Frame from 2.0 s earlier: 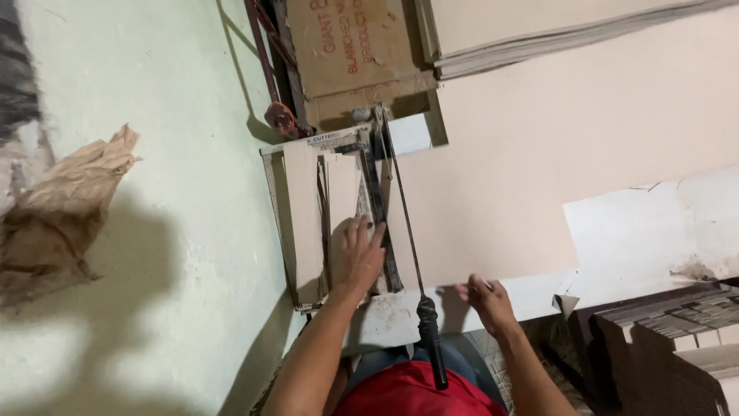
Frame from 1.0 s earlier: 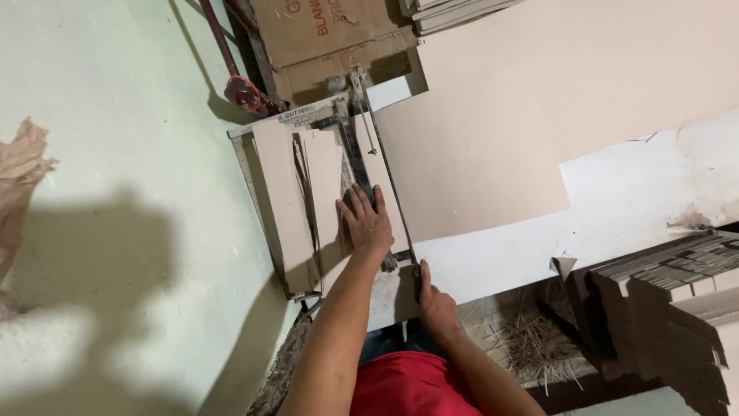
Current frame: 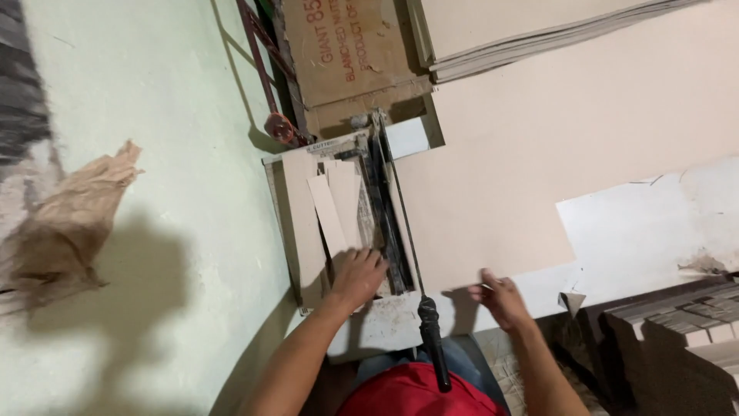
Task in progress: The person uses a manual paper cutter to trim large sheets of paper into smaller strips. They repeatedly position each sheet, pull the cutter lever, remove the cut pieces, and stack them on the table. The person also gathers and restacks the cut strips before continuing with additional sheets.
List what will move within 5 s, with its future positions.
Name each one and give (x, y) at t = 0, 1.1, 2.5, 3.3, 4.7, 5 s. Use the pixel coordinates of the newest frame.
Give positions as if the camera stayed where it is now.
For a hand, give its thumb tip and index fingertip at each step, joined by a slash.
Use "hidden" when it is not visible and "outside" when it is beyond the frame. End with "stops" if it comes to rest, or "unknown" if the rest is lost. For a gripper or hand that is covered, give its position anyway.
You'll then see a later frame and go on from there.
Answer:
paper cutter lever with black handle: (420, 283) (421, 273) (421, 286) (418, 260) (420, 282) (420, 282)
beige paper sheet: (480, 210) (462, 191) (454, 191) (460, 194) (459, 219) (447, 201)
beige paper strip: hidden hidden hidden (396, 208) (327, 225) (325, 219)
left hand: (383, 273)/(381, 265) (402, 267)/(394, 214) (405, 255)/(390, 210) (395, 258)/(393, 207) (349, 240)/(351, 226) (355, 239)/(353, 212)
right hand: (484, 271)/(486, 280) (417, 335)/(437, 293) (459, 253)/(453, 270) (422, 331)/(434, 296) (480, 274)/(483, 285) (455, 259)/(450, 270)

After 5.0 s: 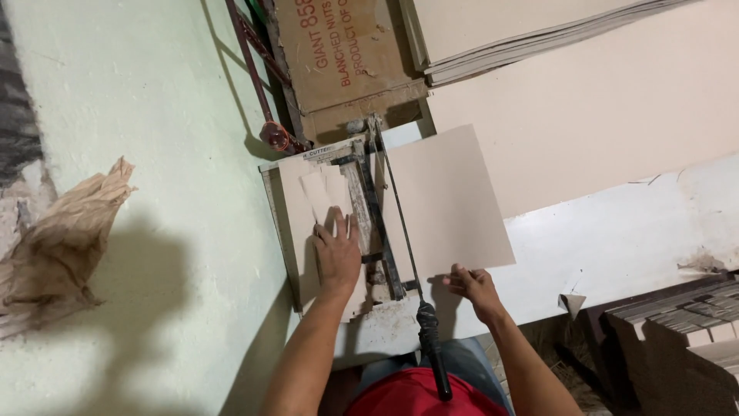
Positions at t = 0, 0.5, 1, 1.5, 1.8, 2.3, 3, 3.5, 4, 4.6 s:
paper cutter lever with black handle: (419, 287) (419, 287) (417, 278) (416, 261) (421, 285) (421, 290) (421, 290) (417, 264) (423, 292) (423, 292)
beige paper strip: hidden hidden hidden (392, 211) (393, 211) (334, 240) (335, 233) (335, 233) (335, 233) hidden
beige paper strip: hidden hidden hidden hidden hidden hidden hidden (392, 213) (369, 222) (342, 232)
left hand: (354, 245)/(351, 218) (410, 260)/(391, 217) (402, 266)/(382, 216) (395, 264)/(388, 214) (404, 261)/(413, 235) (360, 302)/(361, 296) (409, 275)/(383, 222) (403, 269)/(390, 216) (397, 299)/(392, 300) (376, 282)/(373, 272)
right hand: (454, 263)/(449, 273) (455, 260)/(447, 270) (402, 342)/(431, 292) (433, 326)/(432, 293) (419, 335)/(439, 292) (482, 260)/(485, 272) (425, 298)/(437, 281) (422, 328)/(433, 293) (431, 282)/(428, 262) (478, 266)/(478, 274)

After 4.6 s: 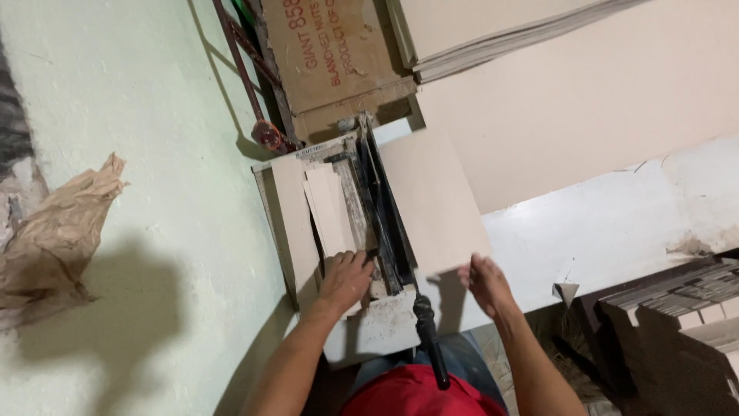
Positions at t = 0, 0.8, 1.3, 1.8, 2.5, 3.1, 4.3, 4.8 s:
paper cutter lever with black handle: (416, 282) (416, 282) (412, 256) (415, 280) stops
beige paper sheet: (433, 201) (413, 201) (420, 197) (420, 197) (429, 205) (403, 205) (414, 201) (414, 201)
beige paper strip: hidden hidden (388, 209) (385, 214) (336, 234) (330, 223) stops
beige paper strip: hidden hidden hidden hidden hidden hidden (386, 200) (414, 198)
left hand: (371, 274)/(368, 265) (393, 255)/(375, 217) (394, 258)/(382, 210) (386, 245)/(397, 244) (355, 306)/(357, 303) (384, 265)/(382, 249) (399, 243)/(405, 215) (394, 277)/(409, 265)
right hand: (471, 255)/(471, 263) (434, 274)/(438, 282) (429, 322)/(428, 287) (436, 266)/(441, 258) (458, 243)/(455, 241) (436, 237)/(438, 234) (408, 324)/(431, 281) (417, 309)/(417, 289)

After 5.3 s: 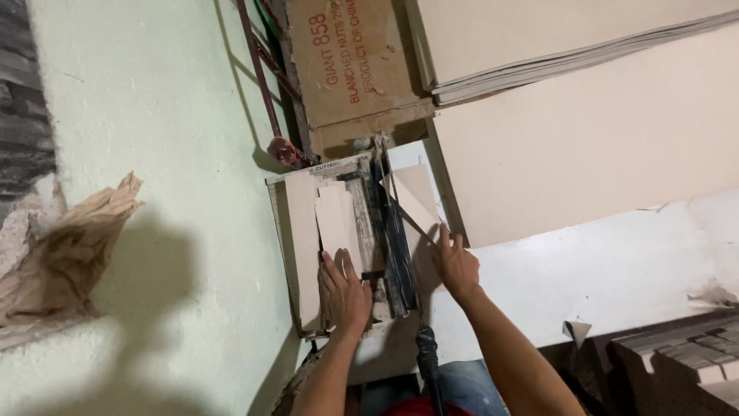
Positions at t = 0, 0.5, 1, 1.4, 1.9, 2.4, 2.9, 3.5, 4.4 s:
beige paper sheet: (424, 225) (424, 225) (424, 225) (420, 224) (424, 217) (436, 230) (434, 239) (405, 239) (401, 230)
beige paper strip: (417, 211) (448, 236) (335, 251) (339, 240) stops
left hand: (364, 282)/(343, 251) (356, 272)/(344, 244) (346, 268)/(327, 244) (358, 279)/(343, 245) (366, 281)/(354, 250) (397, 293)/(401, 280) (438, 296)/(435, 293) (384, 283)/(383, 259) (401, 276)/(389, 223)
right hand: (439, 256)/(443, 226) (460, 282)/(458, 260) (405, 283)/(404, 264) (422, 279)/(451, 259) (451, 262)/(451, 253) (464, 260)/(463, 258) (460, 270)/(473, 262) (419, 265)/(424, 253) (415, 252)/(426, 246)

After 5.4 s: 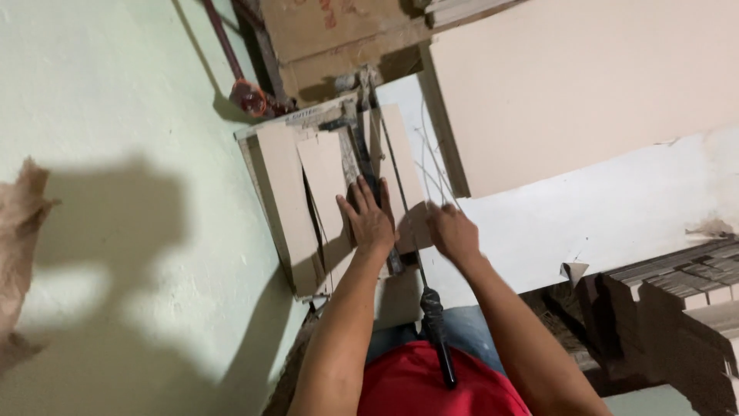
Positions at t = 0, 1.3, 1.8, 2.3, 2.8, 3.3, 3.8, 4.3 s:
paper cutter lever with black handle: (421, 272) (422, 270) (421, 269) (421, 269) (421, 269) (421, 269) (412, 237) (424, 268)
beige paper sheet: (401, 178) (411, 178) (409, 176) (415, 173) (387, 183) stops
beige paper strip: hidden (385, 187) (333, 205) (331, 200) stops
left hand: (396, 236)/(378, 185) (397, 237)/(415, 211) (361, 284)/(362, 281) (372, 272)/(372, 264) (397, 227)/(387, 195) (398, 235)/(381, 188) (394, 233)/(383, 181) (398, 234)/(412, 206)
right hand: (428, 225)/(430, 210) (427, 301)/(430, 282) (416, 222)/(434, 209) (428, 216)/(432, 204) (410, 219)/(407, 208) (421, 225)/(415, 211) (424, 309)/(432, 271) (427, 335)/(437, 288)

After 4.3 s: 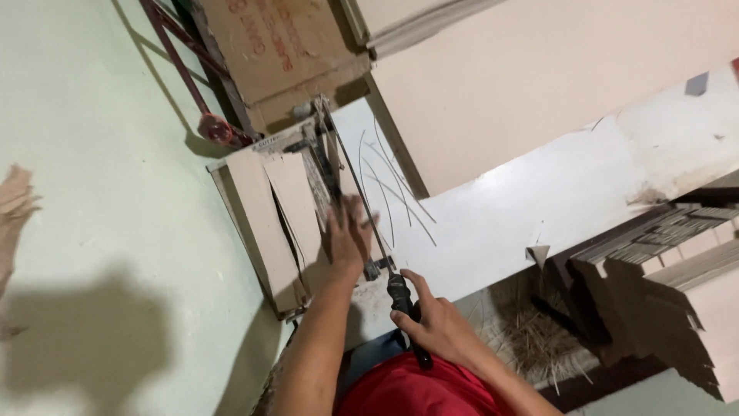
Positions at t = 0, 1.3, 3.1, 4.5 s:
beige paper sheet: (353, 194) (306, 226) stops
bunch of thin paper trimmings: (393, 188) (393, 188) (435, 245) (601, 361)
left hand: (366, 239)/(376, 211) (321, 251)/(293, 223) unknown
right hand: (392, 315)/(400, 274) (523, 350)/(529, 358) (436, 247)/(431, 232) (607, 375)/(601, 368)

